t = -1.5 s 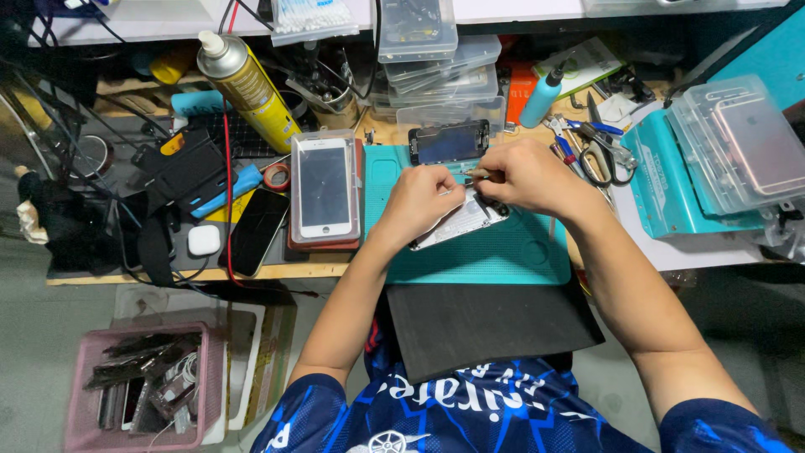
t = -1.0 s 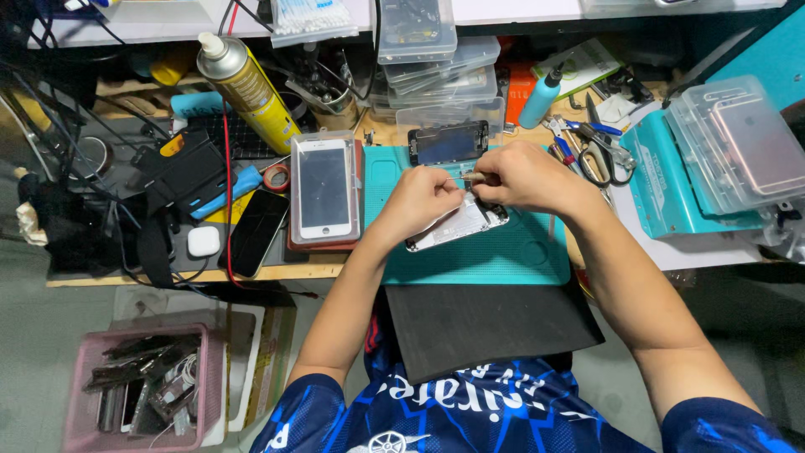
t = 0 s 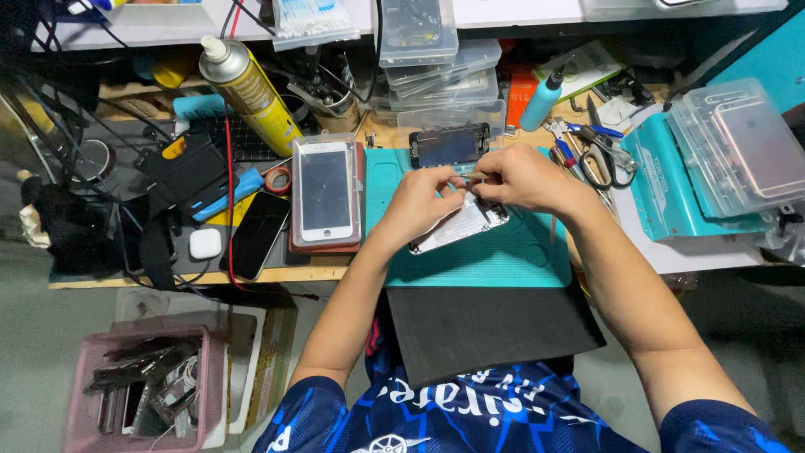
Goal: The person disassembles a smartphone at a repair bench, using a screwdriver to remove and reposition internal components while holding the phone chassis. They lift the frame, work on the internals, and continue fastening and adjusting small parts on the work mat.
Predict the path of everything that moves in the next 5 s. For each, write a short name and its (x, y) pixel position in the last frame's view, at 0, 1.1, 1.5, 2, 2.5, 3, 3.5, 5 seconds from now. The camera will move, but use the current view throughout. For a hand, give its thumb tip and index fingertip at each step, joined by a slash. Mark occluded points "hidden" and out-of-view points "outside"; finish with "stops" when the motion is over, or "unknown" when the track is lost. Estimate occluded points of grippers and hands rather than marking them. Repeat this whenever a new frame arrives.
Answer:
silver phone chassis: (459, 223) (469, 214) (470, 214) (469, 215) (471, 211) (443, 177) (406, 153) (414, 172)
small brass-colored screwdriver: (479, 176) (488, 167) (490, 166) (488, 167) (487, 167) (522, 131) (497, 144) (492, 173)
left hand: (462, 196)/(457, 191) (474, 183)/(469, 178) (478, 185)/(469, 180) (474, 184)/(465, 181) (477, 183)/(463, 179) (437, 153)/(430, 154) (390, 129)/(381, 118) (396, 146)/(389, 135)
right hand: (479, 192)/(479, 181) (490, 180)/(493, 171) (491, 180)/(494, 171) (490, 182)/(488, 171) (492, 183)/(497, 172) (516, 142)/(515, 139) (493, 155)/(492, 149) (489, 188)/(490, 173)

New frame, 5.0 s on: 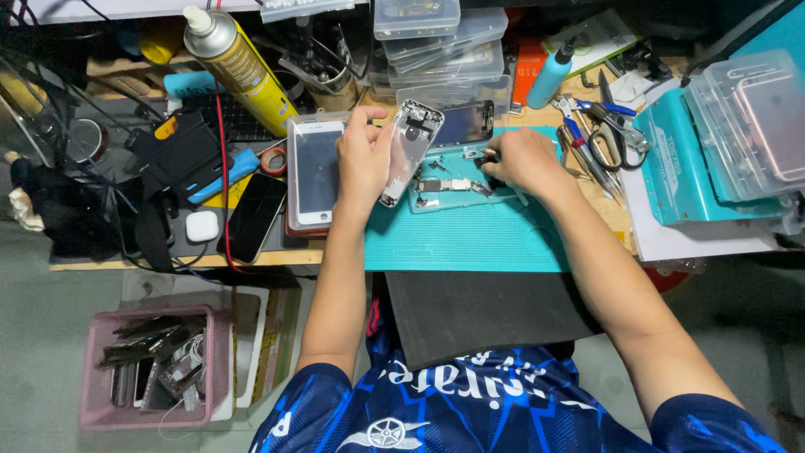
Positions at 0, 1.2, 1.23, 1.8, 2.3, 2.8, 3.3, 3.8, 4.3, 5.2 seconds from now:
silver phone chassis: (407, 154) (411, 156) (411, 155) (422, 161) (466, 186) (464, 175) (478, 165) (476, 146) (468, 146) (485, 156)
small brass-colored screwdriver: (489, 154) (477, 142) (477, 141) (480, 148) (536, 127) (507, 149) (517, 135) (501, 140) (487, 153) (509, 161)
left hand: (390, 126)/(382, 114) (394, 129)/(387, 119) (394, 129)/(388, 119) (407, 135)/(401, 126) (453, 161)/(457, 157) (446, 150)/(444, 145) (471, 177)/(478, 166) (475, 155)/(481, 151) (466, 154)/(475, 154) (479, 164)/(486, 166)
right hand: (487, 170)/(487, 154) (473, 154)/(478, 147) (474, 154)/(478, 148) (479, 159)/(484, 150) (517, 136)/(529, 135) (486, 158)/(500, 167) (498, 141)/(505, 148) (491, 153)/(498, 142) (480, 157)/(485, 150) (499, 168)/(500, 159)

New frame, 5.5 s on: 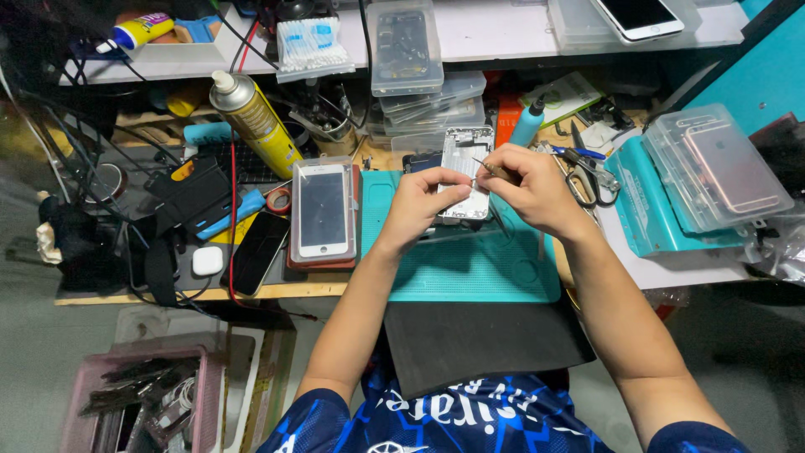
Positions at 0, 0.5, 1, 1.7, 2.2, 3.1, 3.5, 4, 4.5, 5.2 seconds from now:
silver phone chassis: (467, 174) (464, 175) (456, 174) (452, 171) (453, 173) (455, 192) (455, 206) (448, 209) (438, 217) (437, 229)
small brass-colored screwdriver: (498, 172) (492, 177) (484, 178) (484, 176) (484, 178) (488, 167) (493, 166) (471, 174) (451, 180) (442, 192)
left hand: (465, 192)/(467, 184) (464, 191)/(465, 185) (458, 191)/(459, 187) (457, 193)/(457, 185) (456, 195)/(457, 188) (453, 203)/(447, 193) (444, 207)/(440, 187) (431, 192)/(438, 188) (425, 193)/(430, 189) (428, 203)/(428, 200)
right hand: (484, 182)/(483, 178) (479, 187)/(477, 179) (475, 187)/(466, 180) (473, 187)/(467, 178) (468, 190)/(464, 182) (484, 179)/(481, 173) (483, 180)/(489, 181) (466, 183)/(470, 177) (449, 191)/(452, 186) (438, 201)/(444, 194)

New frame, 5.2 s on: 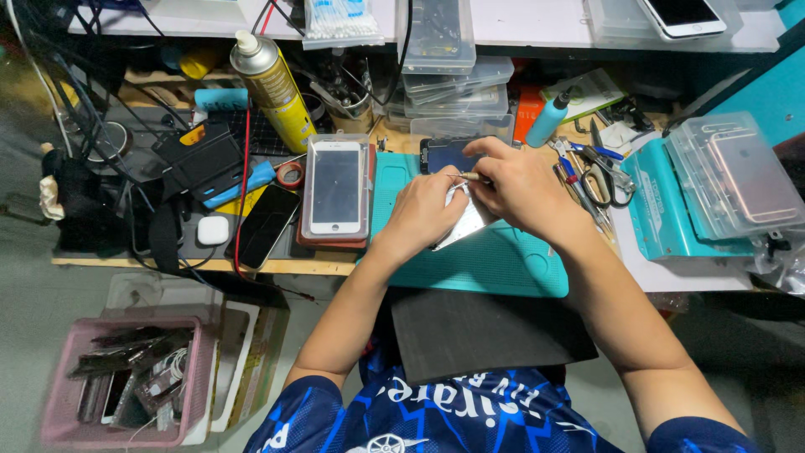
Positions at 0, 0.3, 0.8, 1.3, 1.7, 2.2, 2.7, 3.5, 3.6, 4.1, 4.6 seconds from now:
silver phone chassis: (467, 216) (466, 217) (464, 223) (474, 220) (480, 203) (478, 184) (483, 178) (475, 169) (472, 163) (447, 163) (420, 156)
small brass-colored screwdriver: (478, 177) (476, 177) (478, 177) (489, 176) (501, 163) (521, 130) (514, 137) (527, 110) (531, 106) (545, 160) (480, 174)
left hand: (461, 189)/(459, 185) (461, 188)/(456, 187) (461, 194)/(451, 196) (472, 194)/(457, 203) (482, 183)/(470, 190) (478, 165)/(467, 175) (485, 157)/(467, 166) (471, 149)/(458, 166) (463, 143)/(459, 158) (437, 147)/(437, 140) (405, 148)/(402, 132)
right hand: (473, 186)/(480, 180) (470, 187)/(479, 181) (472, 192)/(472, 180) (482, 188)/(479, 176) (494, 178)/(490, 164) (507, 143)/(504, 138) (512, 151)/(508, 142) (511, 119)/(512, 111) (518, 112)/(518, 107) (539, 167)/(540, 167) (475, 185)/(482, 177)

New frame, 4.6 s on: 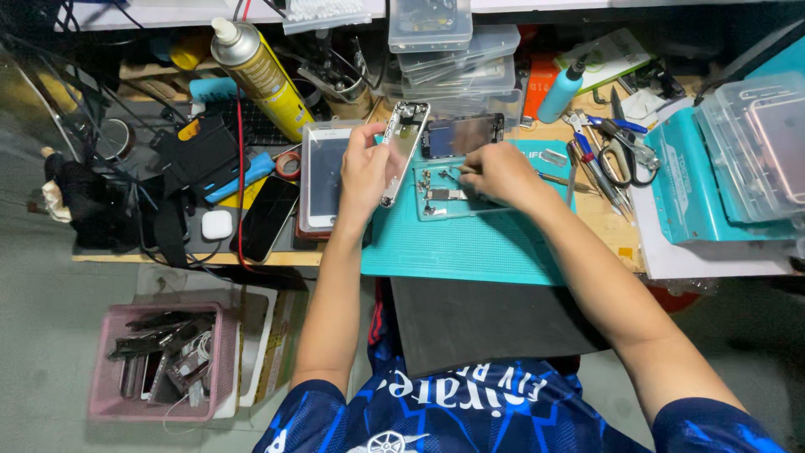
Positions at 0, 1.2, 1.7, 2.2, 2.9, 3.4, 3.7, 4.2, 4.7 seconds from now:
silver phone chassis: (401, 152) (450, 162) (467, 172) (465, 174) (461, 176) (457, 177) (455, 178) (447, 182) (443, 188)
small brass-colored screwdriver: (468, 169) (526, 116) (500, 135) (492, 138) (482, 132) (479, 133) (477, 131) (469, 132) (466, 138)
left hand: (384, 145)/(382, 127) (436, 151)/(419, 124) (460, 168)/(446, 136) (463, 161)/(459, 158) (457, 163)/(450, 155) (454, 164)/(448, 156) (452, 167)/(447, 160) (440, 163)/(437, 166) (435, 164)/(430, 172)
right hand: (462, 180)/(470, 171) (503, 133)/(502, 136) (480, 143)/(483, 145) (478, 145)/(483, 139) (477, 140)/(474, 132) (471, 144)/(477, 137) (471, 144)/(475, 137) (463, 142)/(469, 136) (462, 149)/(465, 143)

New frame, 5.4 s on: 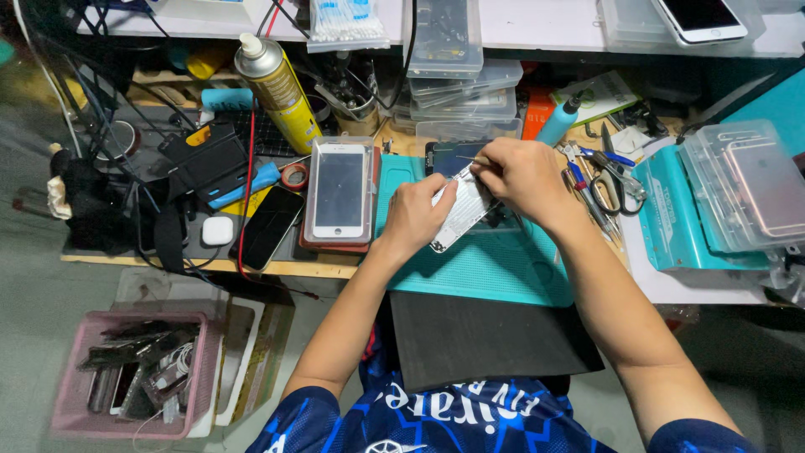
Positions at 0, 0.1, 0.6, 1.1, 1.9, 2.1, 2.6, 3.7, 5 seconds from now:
silver phone chassis: (462, 206) (462, 205) (487, 204) (499, 200) (484, 209) (484, 209) (480, 209) (479, 209) (474, 206)
small brass-colored screwdriver: (484, 162) (484, 161) (534, 154) (546, 164) (526, 170) (525, 170) (523, 169) (520, 171) (514, 175)
left hand: (455, 182)/(442, 194) (454, 181)/(442, 193) (479, 178)/(467, 190) (499, 182)/(488, 168) (495, 178)/(476, 174) (494, 178)/(474, 175) (491, 178)/(472, 185) (485, 178)/(468, 186) (479, 181)/(466, 182)
right hand: (477, 169)/(482, 164) (477, 168)/(482, 164) (508, 162)/(509, 154) (525, 167)/(528, 173) (505, 172)/(505, 176) (503, 174)/(502, 177) (501, 174)/(500, 177) (498, 180)/(493, 175) (492, 176)/(490, 173)

